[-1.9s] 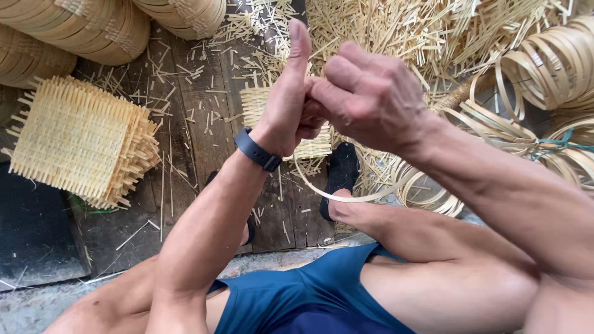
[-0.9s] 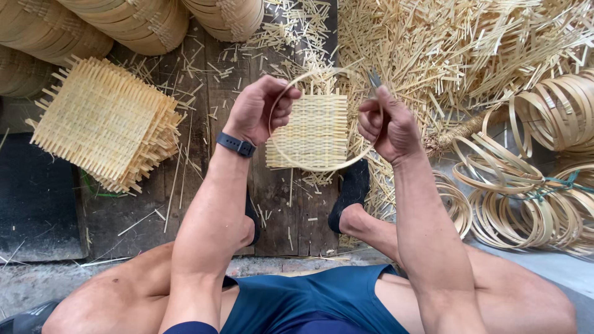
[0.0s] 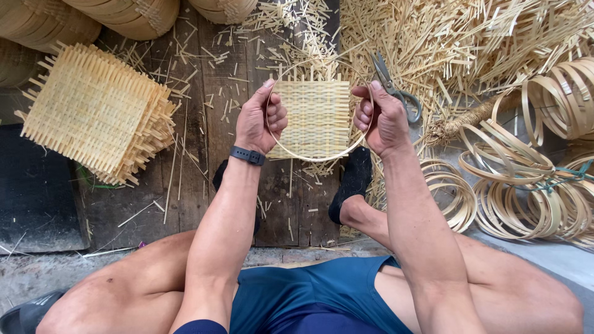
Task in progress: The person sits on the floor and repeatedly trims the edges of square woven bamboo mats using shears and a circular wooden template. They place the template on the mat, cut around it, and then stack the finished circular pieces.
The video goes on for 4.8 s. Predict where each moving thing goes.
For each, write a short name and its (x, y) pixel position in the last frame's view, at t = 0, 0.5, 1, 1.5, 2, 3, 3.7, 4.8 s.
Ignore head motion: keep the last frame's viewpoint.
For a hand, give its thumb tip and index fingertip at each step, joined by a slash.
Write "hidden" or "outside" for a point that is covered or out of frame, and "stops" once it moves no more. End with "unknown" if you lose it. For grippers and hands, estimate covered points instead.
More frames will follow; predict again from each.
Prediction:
bamboo hoop: (319, 109) (304, 119) (303, 118) (304, 120) (304, 123) (306, 114) (304, 117) (309, 128)
woven bamboo mat: (308, 120) (308, 120) (308, 120) (308, 120) (308, 120) (310, 107) (304, 113) hidden
left hand: (268, 79)/(273, 98) (269, 113)/(267, 109) (270, 117)/(264, 112) (272, 120)/(264, 114) (272, 123)/(265, 120) (299, 84)/(299, 81) (297, 79)/(298, 80) (292, 161)/(301, 155)
right hand: (375, 82)/(357, 92) (339, 114)/(342, 110) (337, 114)/(339, 109) (340, 117)/(343, 111) (337, 121)/(341, 118) (284, 152)/(282, 113) (310, 78)/(311, 80) (401, 143)/(403, 142)

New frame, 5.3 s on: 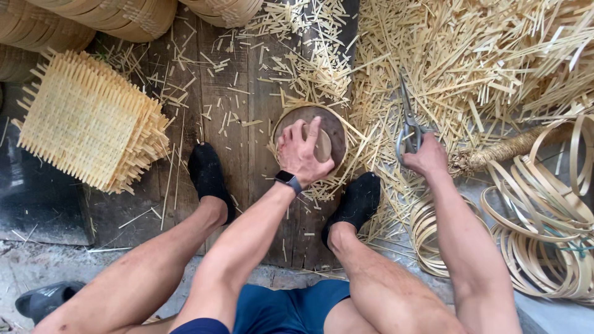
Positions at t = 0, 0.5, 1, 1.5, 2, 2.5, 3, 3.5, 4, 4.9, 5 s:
metal shears: (410, 125) (381, 147) (377, 137) (368, 130) (363, 128) stops
left hand: (329, 160)/(318, 116) (331, 165)/(306, 116) (328, 162)/(316, 118) (318, 171)/(331, 125) (328, 157)/(311, 119) (320, 166)/(327, 128) (327, 166)/(313, 121) (315, 176)/(330, 130) (324, 169)/(324, 127) (326, 169)/(325, 126) (320, 173)/(326, 131)
right hand: (409, 156)/(422, 142) (374, 162)/(395, 146) (385, 147)/(400, 140) (376, 143)/(396, 134) (373, 141)/(392, 130) (378, 139)/(393, 130) (374, 140)/(390, 130) (377, 137)/(389, 131) (384, 135)/(392, 134) (369, 135)/(386, 129) (383, 132)/(393, 133)

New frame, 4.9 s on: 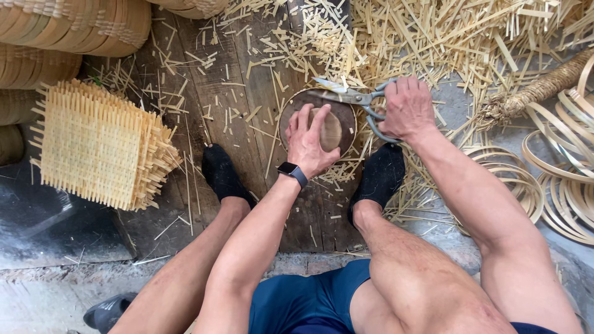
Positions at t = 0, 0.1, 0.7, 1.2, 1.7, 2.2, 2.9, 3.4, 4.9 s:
bamboo hoop: (318, 126) (315, 127) (318, 130) (319, 133) (331, 133) (332, 136) (332, 135) (327, 122) (303, 114)
round wooden template: (319, 128) (316, 129) (319, 131) (320, 134) (329, 138) (330, 140) (331, 136) (326, 123) (438, 89)
metal shears: (366, 99) (371, 102) (379, 98) (391, 90) (427, 60) stops
left hand: (335, 151)/(328, 106) (330, 156)/(330, 111) (323, 165)/(340, 127) (329, 165)/(343, 122) (335, 92)/(329, 91) (326, 87)/(321, 82) (297, 128)/(296, 125) (313, 152)/(316, 150) (266, 96)/(265, 96)
right hand: (379, 108)/(397, 98) (394, 102)/(406, 102) (388, 113)/(408, 95) (405, 101)/(422, 99) (367, 121)/(369, 116) (362, 124)/(372, 122) (369, 131)/(370, 129) (358, 137)/(357, 137) (416, 106)/(461, 69)

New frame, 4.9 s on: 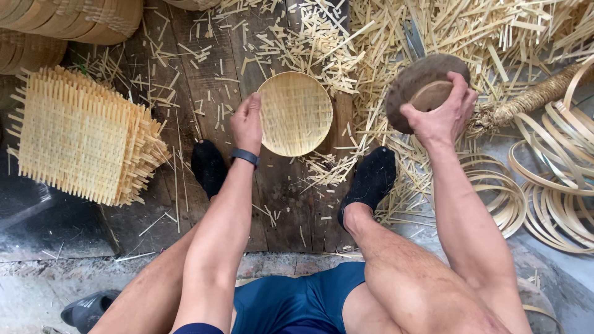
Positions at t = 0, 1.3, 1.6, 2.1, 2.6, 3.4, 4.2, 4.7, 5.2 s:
bamboo hoop: (293, 114) outside outside outside outside hidden hidden hidden hidden
woven bamboo mat: (293, 114) outside outside outside outside hidden hidden hidden hidden
round wooden template: (428, 94) (429, 108) (428, 106) (430, 106) (404, 103) (307, 116) (307, 116) (307, 116) hidden
woven bamboo mat: (72, 135) (72, 135) (72, 135) (72, 135) (72, 135) (68, 155) (110, 125) (64, 97) (308, 121)
left hand: (256, 95)/(255, 94) outside outside outside (277, 99)/(270, 87) (130, 163)/(56, 141) (127, 147)/(129, 149) (112, 154)/(103, 149) (294, 153)/(277, 135)
right hand: (406, 110)/(451, 75) (404, 121)/(451, 85) (404, 119)/(451, 82) (405, 119)/(451, 81) (416, 118)/(422, 75) (350, 140)/(347, 140) (352, 135)/(348, 136) (355, 133)/(348, 134) (350, 125)/(355, 120)

